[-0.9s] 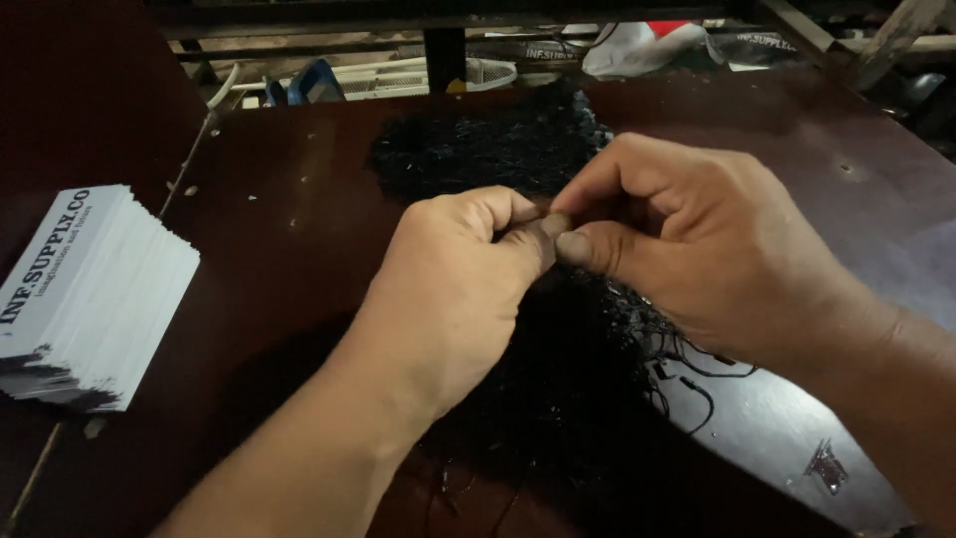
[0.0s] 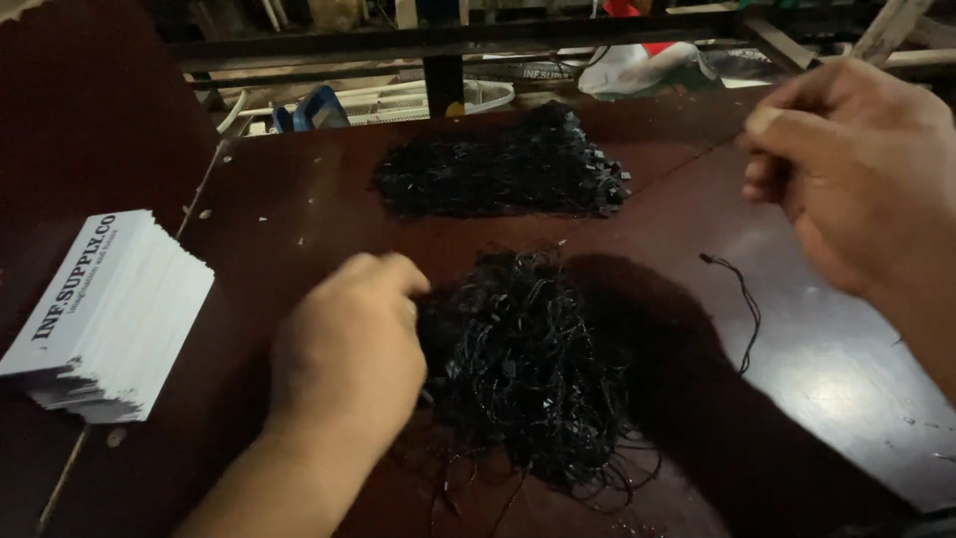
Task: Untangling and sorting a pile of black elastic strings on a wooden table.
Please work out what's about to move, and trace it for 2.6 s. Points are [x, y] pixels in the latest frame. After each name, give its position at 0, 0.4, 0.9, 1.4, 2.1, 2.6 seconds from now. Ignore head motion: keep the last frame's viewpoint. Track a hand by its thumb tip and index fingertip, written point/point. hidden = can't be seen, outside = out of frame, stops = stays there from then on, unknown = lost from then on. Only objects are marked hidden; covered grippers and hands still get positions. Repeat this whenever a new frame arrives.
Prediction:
black elastic string: [675, 167] [639, 191] [585, 225] [521, 201] [500, 166] hidden
left hand: [388, 309]/[422, 296] [544, 337]/[501, 263] [621, 256]/[541, 136] [409, 225]/[410, 246] [395, 172]/[390, 195] [352, 174]/[360, 189]
right hand: [754, 123]/[771, 114] [683, 190]/[683, 183] [610, 229]/[589, 231] [639, 169]/[642, 176] [602, 150]/[601, 154] [633, 171]/[622, 160]

